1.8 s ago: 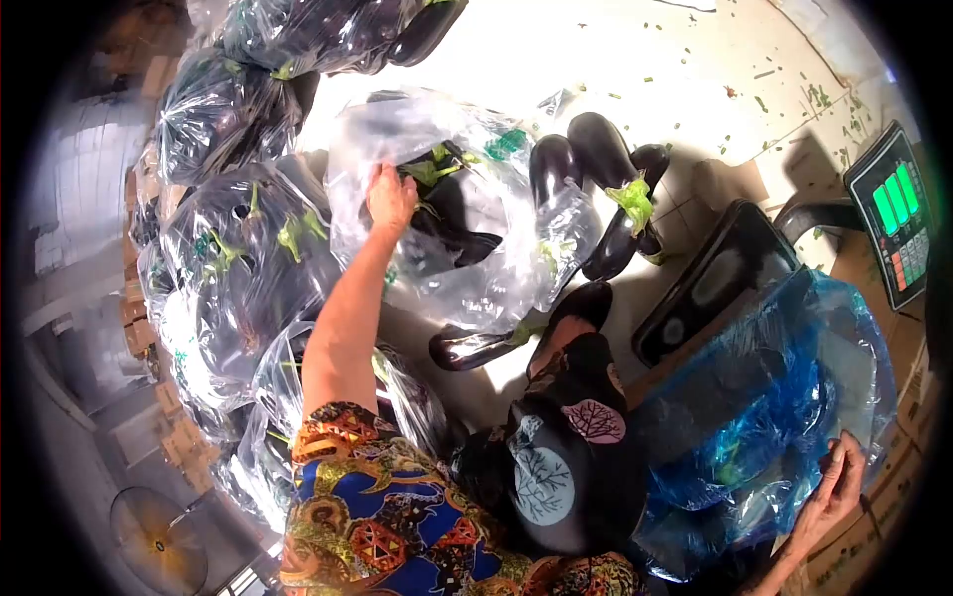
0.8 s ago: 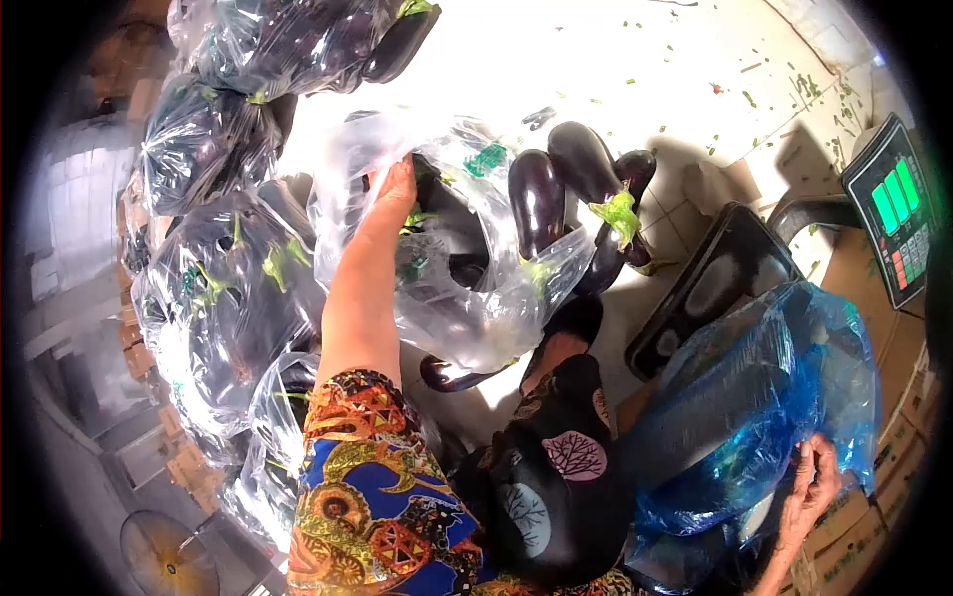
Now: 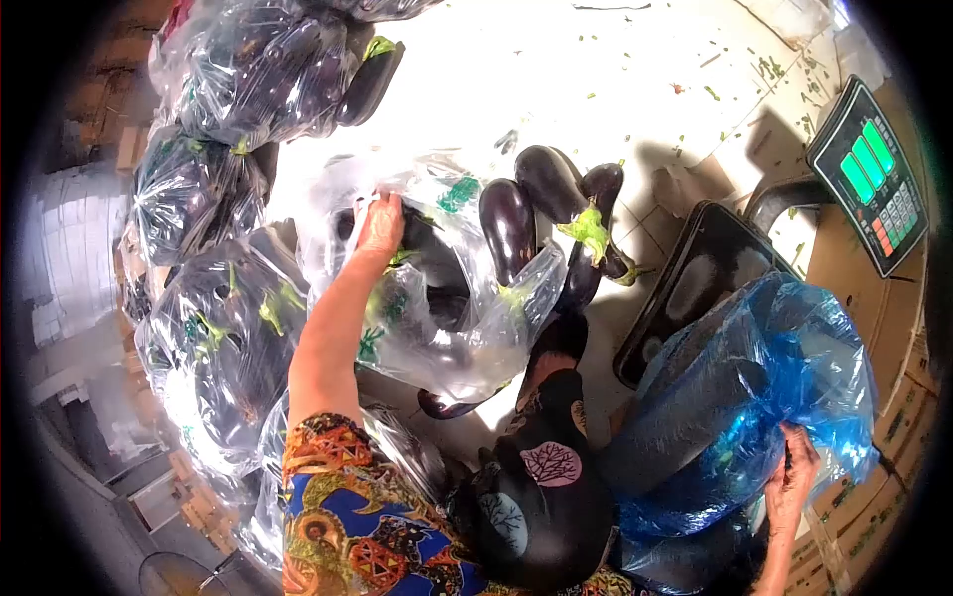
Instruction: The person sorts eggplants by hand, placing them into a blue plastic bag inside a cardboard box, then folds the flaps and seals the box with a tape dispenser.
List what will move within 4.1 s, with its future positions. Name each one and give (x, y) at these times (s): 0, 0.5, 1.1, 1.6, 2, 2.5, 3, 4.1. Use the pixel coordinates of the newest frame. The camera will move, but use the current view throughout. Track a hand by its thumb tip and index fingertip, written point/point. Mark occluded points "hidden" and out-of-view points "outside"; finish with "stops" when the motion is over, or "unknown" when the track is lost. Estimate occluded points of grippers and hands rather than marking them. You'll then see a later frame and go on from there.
clear plastic bag of eggplants: (424, 276) (421, 278) (428, 276) (424, 275) (420, 281) (402, 281) (419, 280) (437, 258)
blue plastic bag: (748, 405) (755, 401) (751, 404) (754, 404) (762, 391) (743, 399) stops
eggplant with a pale scar: hidden hidden hidden hidden (431, 254) (452, 297) (446, 267) (434, 244)
left hand: (394, 216)/(393, 202) (420, 198)/(405, 180) (404, 178)/(396, 157) (429, 160)/(424, 157) (423, 201)/(420, 195) (446, 260)/(429, 241) (407, 220)/(408, 211) (418, 204)/(419, 186)
right hand: (783, 439)/(780, 431) (780, 429)/(784, 407) (776, 438)/(783, 404) (786, 428)/(779, 420) (764, 435)/(763, 428) (751, 443)/(754, 432) (745, 440)/(749, 430) (730, 453)/(732, 431)

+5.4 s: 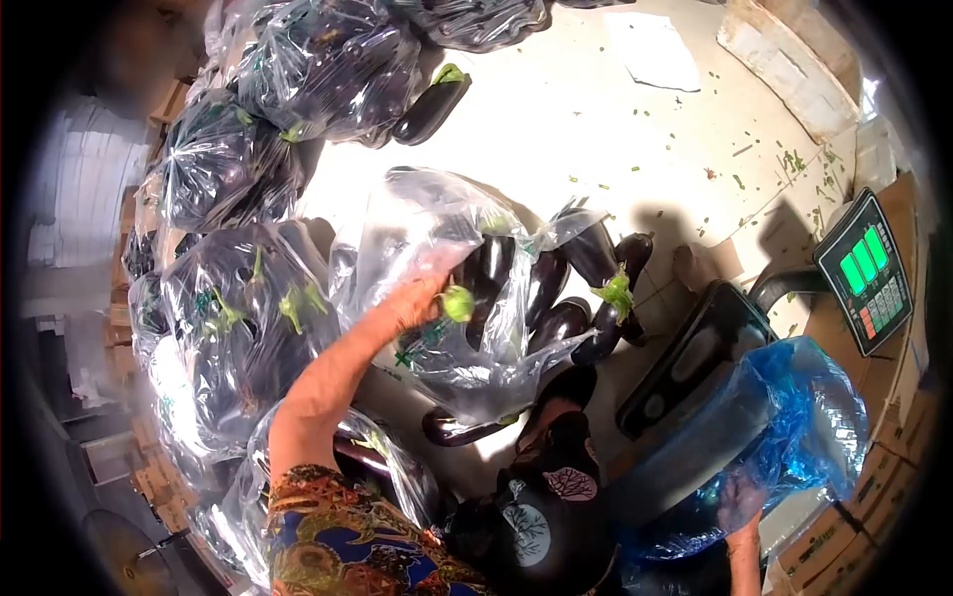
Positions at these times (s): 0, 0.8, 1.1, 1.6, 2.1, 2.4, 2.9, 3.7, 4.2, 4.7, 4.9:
clear plastic bag of eggplants: (454, 298) (565, 338) stops
blue plastic bag: (744, 447) (755, 454) (774, 437) (773, 432) (754, 448) (749, 452) (753, 467) (781, 494) (803, 475) (814, 454) (803, 472)
eggplant with curled green stem: (430, 106) (430, 106) (434, 103) (447, 130) (544, 163) (566, 185) (601, 281) (721, 584) (736, 575) (766, 559) (771, 555)
left hand: (449, 304)/(467, 257) (417, 128)/(393, 106) (425, 137)/(403, 114) (457, 150)/(431, 147) (560, 171)/(525, 151) (541, 160)/(589, 184) (584, 240)/(651, 265) outside/(753, 536) (761, 595)/(735, 530) (783, 583)/(762, 510) (785, 583)/(773, 508)
right hand: (730, 484)/(726, 475) (725, 465)/(728, 450) (727, 459)/(730, 442) (729, 456)/(734, 439) (727, 468)/(732, 448) (723, 473)/(731, 449) (777, 483)/(795, 457) (766, 544)/(772, 531) (738, 568)/(753, 548) (744, 562)/(755, 544) (751, 561)/(757, 549)

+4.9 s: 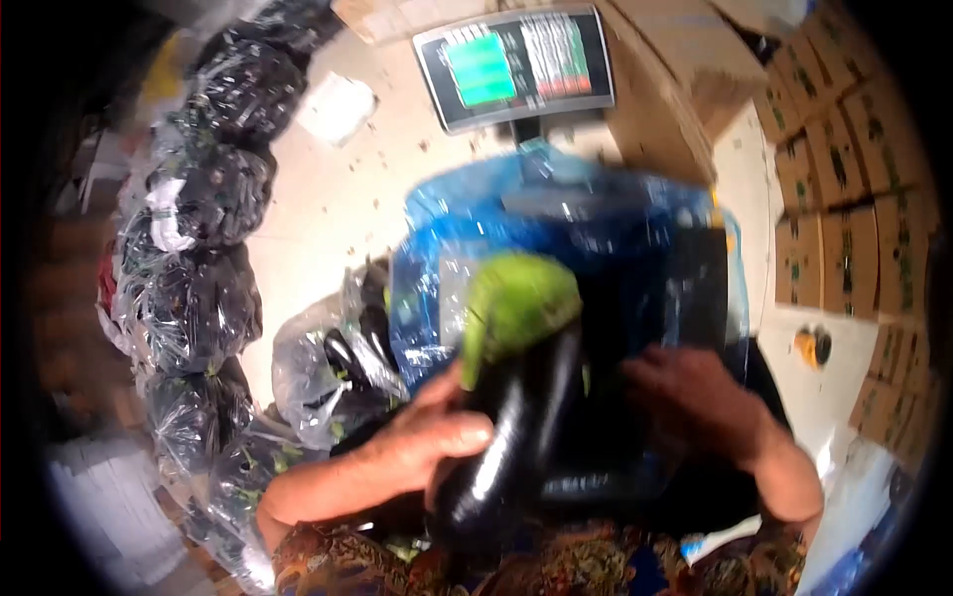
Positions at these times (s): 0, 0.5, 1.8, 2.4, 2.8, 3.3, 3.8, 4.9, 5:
blue plastic bag: (573, 276) (581, 340) (581, 340) (581, 340) (568, 329) (600, 353) (596, 371) (565, 427) (605, 336)
eggplant with curled green stem: (506, 402) (475, 392) (521, 409) (595, 411) (604, 390) (616, 317) (623, 325) stops
eggplant with long straight stem: hidden (589, 314) (800, 393) (828, 405) (722, 384) (762, 407) (799, 499) (597, 322) (466, 333)
left hand: (491, 432)/(518, 348) (453, 406)/(491, 342) (552, 413)/(539, 348) (581, 433)/(632, 434) (591, 422)/(627, 425) (610, 357)/(633, 351) (716, 529)/(753, 430) (560, 501)/(590, 312) (430, 444)/(493, 295)
right hand: (648, 395)/(636, 380) (608, 399)/(595, 393) (873, 341)/(863, 317) (843, 299)/(836, 273) (699, 315)/(698, 281) (764, 271)/(751, 275) (929, 316)/(901, 229) (670, 408)/(655, 371) (686, 404)/(676, 372)

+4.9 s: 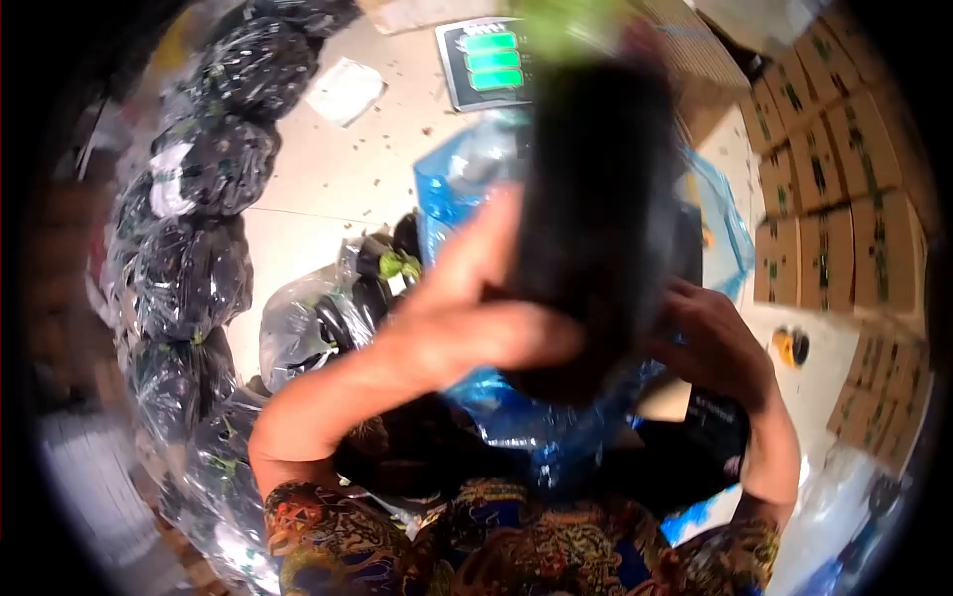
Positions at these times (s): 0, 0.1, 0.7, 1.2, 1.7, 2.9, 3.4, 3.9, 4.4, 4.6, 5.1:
blue plastic bag: (558, 358) (593, 283) (601, 311) (569, 303) (565, 327) (548, 320) (517, 314) (512, 312) (516, 338) (509, 326) (566, 358)
eggplant with long straight stem: (593, 201) (486, 211) (535, 394) (651, 379) (635, 364) (534, 340) (566, 334) (537, 332) (546, 343) (546, 343) hidden
left hand: (574, 336)/(585, 217) (462, 280)/(507, 204) (556, 401)/(536, 358) (520, 336)/(531, 269) (442, 355)/(435, 346) (440, 255)/(438, 209) (426, 231)/(432, 223) (442, 210)/(445, 190) (425, 233)/(410, 189) (462, 273)/(441, 192) (521, 417)/(530, 344)
right hand: (654, 347)/(639, 312) (668, 355)/(658, 322) (613, 375)/(598, 331) (660, 380)/(637, 346) (634, 368)/(608, 326) (514, 282)/(521, 253) (558, 287)/(584, 278) (524, 269)/(547, 259) (555, 322)/(551, 275) (609, 279)/(616, 250) (663, 430)/(653, 365)

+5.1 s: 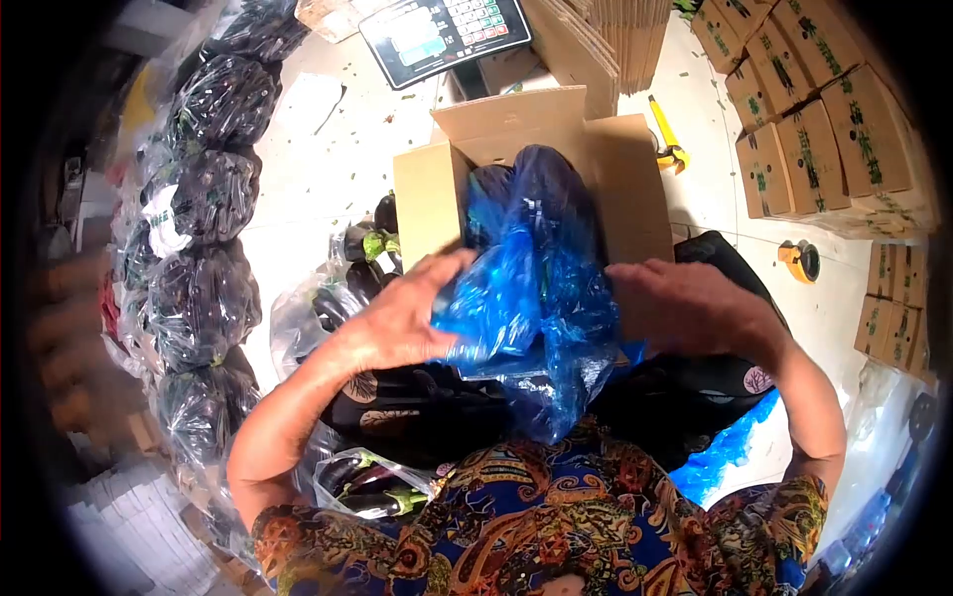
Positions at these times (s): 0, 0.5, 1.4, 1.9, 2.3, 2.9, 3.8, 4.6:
blue plastic bag: (529, 283) (546, 289) (503, 245) (532, 231) (540, 226) (530, 238) (520, 214) (523, 236)
left hand: (482, 342)/(482, 270) (530, 360)/(546, 316) (500, 328)/(498, 299) (512, 272)/(552, 211) (487, 206)/(508, 188) (564, 205)/(572, 192) (476, 142)/(485, 128) (476, 119)/(492, 77)
right hand: (648, 342)/(619, 274) (558, 271)/(550, 276) (523, 260)/(512, 260) (539, 280)/(515, 264) (612, 222)/(594, 203) (503, 191)/(498, 185) (499, 185)/(498, 183) (495, 181)/(499, 182)

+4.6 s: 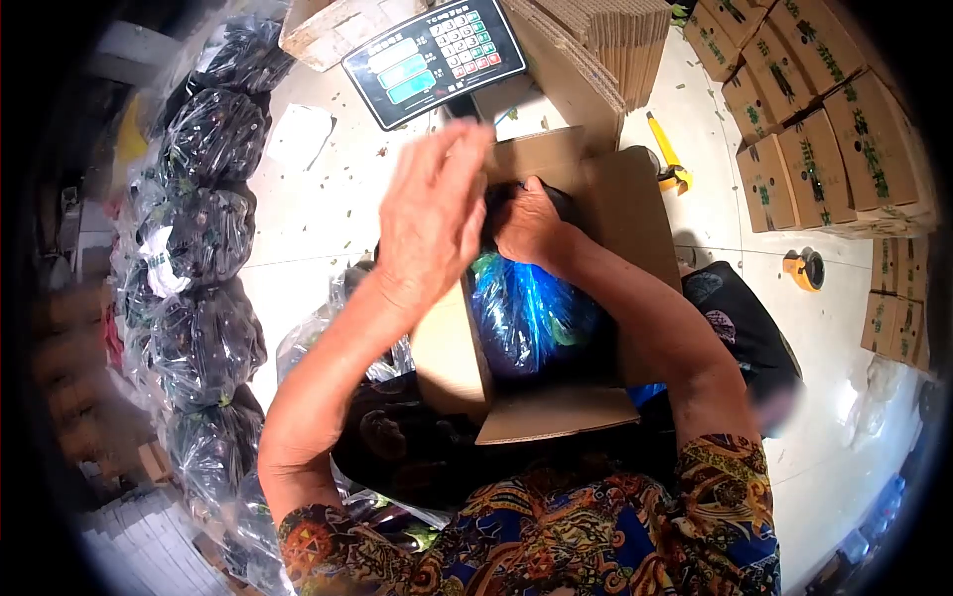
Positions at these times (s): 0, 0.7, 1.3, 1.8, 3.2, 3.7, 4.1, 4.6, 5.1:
blue plastic bag: (529, 291) (566, 331) (566, 331) (566, 331) hidden hidden hidden hidden hidden
cardboard box: (543, 283) (542, 296) (539, 287) (506, 297) (545, 295) (570, 270) (570, 254) (559, 251) (576, 254)
yellow tape dispenser with handle: (664, 161) (664, 161) (664, 161) (664, 161) (664, 161) (664, 161) (660, 155) (654, 167) (721, 195)
left hand: (474, 181)/(489, 135) (535, 290)/(523, 236) (545, 301)/(531, 245) (404, 231)/(376, 226) (547, 200)/(527, 181) (539, 177)/(528, 171) (541, 181)/(531, 168) (540, 186)/(528, 169) (652, 245)/(642, 161)
right hand: (495, 224)/(500, 224) (563, 386)/(569, 356) (624, 248)/(635, 213) (538, 303)/(555, 244) (579, 177)/(566, 166) (695, 266)/(704, 257) (643, 178)/(671, 179) (634, 186)/(652, 191) (707, 224)/(713, 213)

